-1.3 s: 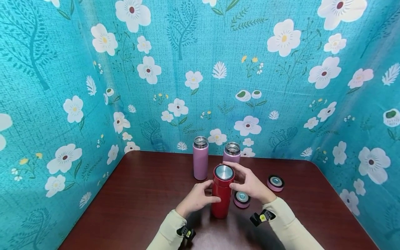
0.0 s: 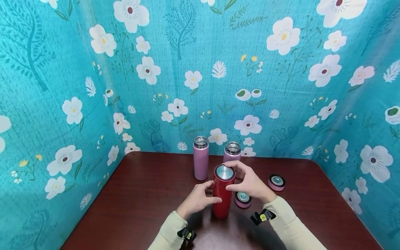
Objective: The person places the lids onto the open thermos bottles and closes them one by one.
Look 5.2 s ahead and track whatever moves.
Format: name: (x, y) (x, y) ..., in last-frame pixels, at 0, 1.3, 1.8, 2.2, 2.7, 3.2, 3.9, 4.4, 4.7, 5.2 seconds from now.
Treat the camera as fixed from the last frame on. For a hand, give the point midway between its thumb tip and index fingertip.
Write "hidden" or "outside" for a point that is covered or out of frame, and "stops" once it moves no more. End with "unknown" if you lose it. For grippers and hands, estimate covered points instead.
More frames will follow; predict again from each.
red thermos bottle: (222, 198) (222, 198) (223, 198) (222, 198) (222, 198) (222, 198) (200, 188) (179, 176) (173, 171) (168, 170)
red lid with steel top: (224, 174) (225, 173) (225, 173) (225, 173) (225, 173) (224, 173) (200, 165) (177, 154) (170, 151) (164, 150)
left hand: (225, 191) (225, 191) (225, 191) (225, 190) (229, 190) (229, 190) (206, 180) (185, 170) (177, 165) (173, 164)
right hand: (229, 176) (229, 174) (228, 174) (230, 173) (233, 176) (240, 181) (248, 194) (255, 198) (258, 198) (262, 199)

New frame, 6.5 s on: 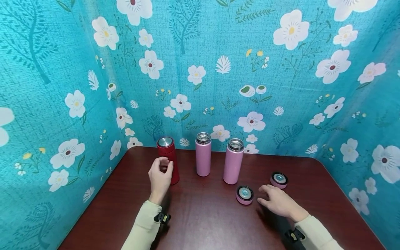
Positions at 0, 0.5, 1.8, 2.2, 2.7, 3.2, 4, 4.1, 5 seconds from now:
pink thermos bottle: (203, 155) (203, 155) (202, 154) (202, 159) (205, 168) (214, 178) (221, 183) stops
pink lid with steel top: (245, 195) (245, 195) (241, 194) (241, 194) (242, 187) (247, 179) (249, 169) (250, 169) (247, 164)
left hand: (174, 161) (201, 160) (207, 149) (207, 152) (211, 161) (218, 174) (224, 181) (223, 181) (220, 181)
right hand: (261, 196) (254, 191) (242, 196) (243, 195) (242, 188) (247, 180) (248, 169) (249, 169) (249, 165)

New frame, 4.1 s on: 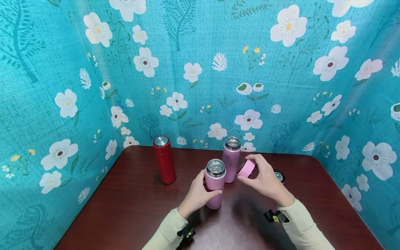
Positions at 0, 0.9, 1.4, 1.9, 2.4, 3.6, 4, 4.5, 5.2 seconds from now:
pink lid with steel top: (247, 168) (244, 163) (241, 164) (234, 165) (225, 167) (221, 166) stops
right hand: (246, 168) (245, 164) (242, 166) (236, 167) (228, 169) (223, 168) stops

